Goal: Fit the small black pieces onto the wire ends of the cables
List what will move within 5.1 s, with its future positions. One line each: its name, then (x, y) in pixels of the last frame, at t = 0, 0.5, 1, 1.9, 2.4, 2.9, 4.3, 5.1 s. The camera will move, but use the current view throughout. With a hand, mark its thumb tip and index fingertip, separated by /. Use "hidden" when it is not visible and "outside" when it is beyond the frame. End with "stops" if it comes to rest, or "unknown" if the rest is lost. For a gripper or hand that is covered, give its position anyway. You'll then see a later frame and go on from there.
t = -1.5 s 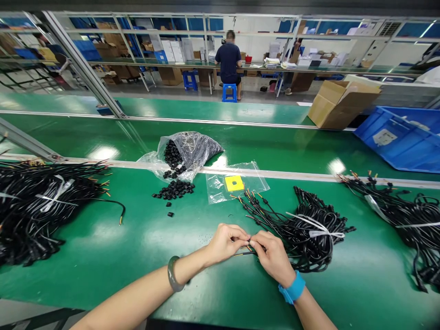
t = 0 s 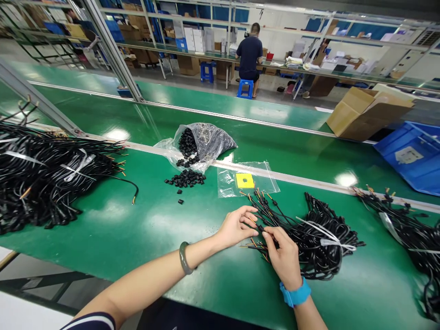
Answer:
black cable with stripped wire ends: hidden hidden (278, 251) (281, 250) (263, 233) (260, 234) (263, 232) (263, 232)
small black plastic piece: hidden hidden hidden hidden hidden hidden (242, 182) (244, 220)
left hand: (260, 236)/(259, 213) (249, 228)/(249, 214) (251, 234)/(254, 230) (249, 234)/(254, 226) (225, 201)/(228, 196) (191, 186)/(190, 186) (240, 186)/(244, 185) (247, 219)/(245, 218)
right hand: (266, 233)/(262, 233) (267, 233)/(263, 226) (282, 251)/(278, 252) (289, 260)/(283, 254) (263, 237)/(261, 232) (260, 238)/(257, 234) (264, 235)/(259, 231) (265, 236)/(260, 229)

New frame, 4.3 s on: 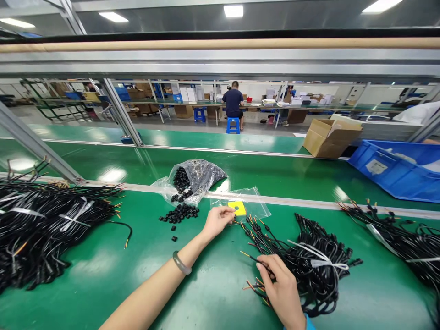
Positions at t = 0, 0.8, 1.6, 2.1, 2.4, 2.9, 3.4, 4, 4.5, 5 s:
black cable with stripped wire ends: (260, 262) (260, 262) (259, 263) (257, 268) (255, 268) (255, 273) (255, 274) (256, 269) (257, 272) (258, 275)
small black plastic piece: (234, 210) (239, 251) (241, 253) (246, 260) (246, 263) (251, 270) (252, 271) (251, 267) (254, 271) (255, 274)
left hand: (233, 215)/(237, 213) (241, 249)/(241, 248) (245, 257)/(243, 250) (248, 262)/(248, 258) (250, 268)/(247, 262) (251, 273)/(253, 273) (250, 274)/(253, 280) (252, 270)/(252, 263) (256, 275)/(256, 275) (256, 277)/(259, 281)
right hand: (261, 265)/(256, 262) (262, 266)/(256, 259) (261, 267)/(256, 262) (258, 269)/(254, 266) (258, 270)/(252, 268) (257, 272)/(251, 279) (254, 271)/(252, 283) (259, 271)/(251, 270) (258, 274)/(252, 280) (258, 276)/(254, 286)

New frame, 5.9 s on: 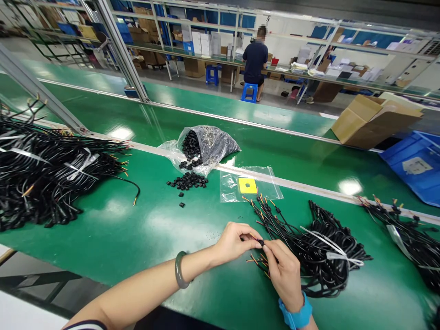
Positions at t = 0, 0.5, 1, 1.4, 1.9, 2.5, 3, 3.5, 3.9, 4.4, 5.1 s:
black cable with stripped wire ends: (265, 246) (268, 251) (277, 241) hidden hidden hidden hidden hidden hidden hidden hidden
small black plastic piece: hidden hidden hidden hidden (239, 189) (244, 187) (254, 231) (252, 234) (258, 241) (261, 246) (262, 247)
left hand: (263, 246)/(263, 242) (267, 252)/(269, 247) (196, 187)/(201, 183) (202, 184)/(206, 178) (239, 191)/(240, 192) (243, 189)/(246, 188) (256, 229)/(256, 227) (257, 236)/(254, 231) (260, 247)/(260, 240) stops
right hand: (266, 248)/(259, 246) (266, 251)/(261, 253) (275, 243)/(273, 244) (273, 249)/(271, 250) (273, 247)/(267, 240) (273, 246)/(269, 244) (275, 247)/(271, 243) (273, 249)/(269, 245) (269, 249)/(264, 247) (268, 251)/(263, 251) (267, 253)/(262, 247)

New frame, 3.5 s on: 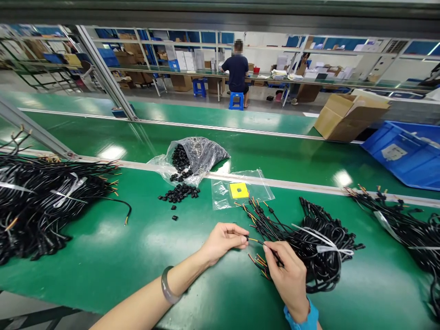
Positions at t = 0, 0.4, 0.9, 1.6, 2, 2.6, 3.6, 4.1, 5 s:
black cable with stripped wire ends: (265, 245) (263, 249) (262, 253) (264, 253) (264, 257) (265, 252) (265, 245) (275, 240) hidden
small black plastic piece: (246, 238) (253, 245) (257, 250) (258, 250) (259, 254) (260, 250) (259, 241) (269, 236) hidden
left hand: (250, 240)/(248, 235) (255, 250)/(255, 244) (258, 251)/(257, 249) (256, 251)/(258, 246) (256, 253)/(262, 254) (262, 253)/(263, 250) (243, 242)/(246, 221) (191, 197)/(195, 194) (230, 196)/(235, 194)
right hand: (268, 250)/(264, 247) (264, 251)/(259, 249) (264, 254)/(259, 254) (264, 255)/(258, 251) (265, 256)/(260, 261) (266, 254)/(258, 254) (266, 249)/(263, 244) (277, 245)/(273, 237) (284, 278)/(284, 282)

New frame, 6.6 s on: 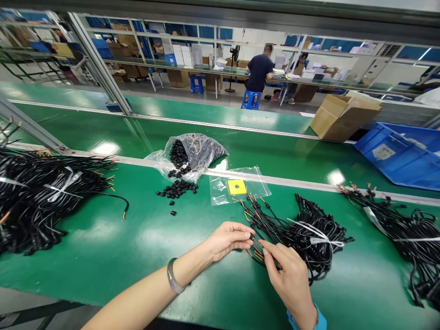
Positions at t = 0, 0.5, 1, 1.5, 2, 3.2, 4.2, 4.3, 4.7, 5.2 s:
small black plastic piece: (252, 237) (252, 237) (251, 238) (253, 240) (258, 246) (262, 251) (265, 249) (266, 251) stops
left hand: (253, 235)/(254, 233) (251, 235)/(252, 232) (252, 236)/(254, 235) (254, 240)/(254, 236) (258, 249)/(259, 244) (258, 251)/(263, 253) (263, 250)/(265, 249) (264, 251)/(268, 251) (263, 249)/(267, 249) (266, 251)/(269, 252)
right hand: (266, 250)/(259, 243) (263, 246)/(256, 243) (260, 246)/(254, 245) (258, 243)/(254, 246) (270, 255)/(265, 252) (268, 252)/(262, 254) (273, 253)/(267, 251) stops

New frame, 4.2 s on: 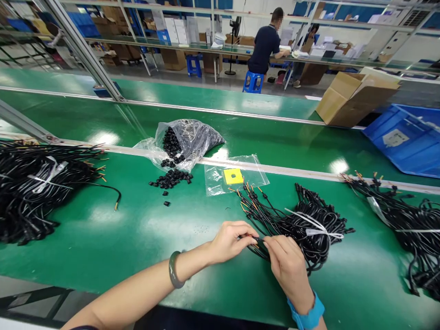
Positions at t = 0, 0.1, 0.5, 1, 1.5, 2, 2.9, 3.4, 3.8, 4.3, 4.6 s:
small black plastic piece: (260, 240) (261, 242) (261, 241) (263, 243) (262, 235) (267, 233) hidden hidden hidden hidden hidden
black cable with stripped wire ends: hidden hidden hidden hidden hidden hidden (266, 256) (280, 266) (274, 271) (268, 264) (266, 264)
small black plastic piece: hidden hidden hidden hidden hidden hidden hidden (208, 187) (225, 185) (231, 177) (229, 178)
left hand: (259, 241)/(261, 240) (259, 242)/(263, 242) (258, 240)/(262, 240) (261, 243)/(264, 243) (256, 243)/(253, 220) (247, 227)/(240, 208) (182, 183)/(189, 177) (210, 191)/(210, 187) (224, 190)/(228, 185) (228, 179)/(231, 182) (228, 181)/(229, 185)
right hand: (268, 244)/(262, 242) (268, 244)/(262, 242) (268, 245)/(261, 243) (266, 245)/(262, 246) (267, 241)/(263, 240) (269, 240)/(268, 238) (266, 259)/(265, 262) (285, 274)/(284, 273) (278, 280)/(275, 273) (273, 272)/(266, 267) (273, 270)/(265, 269)

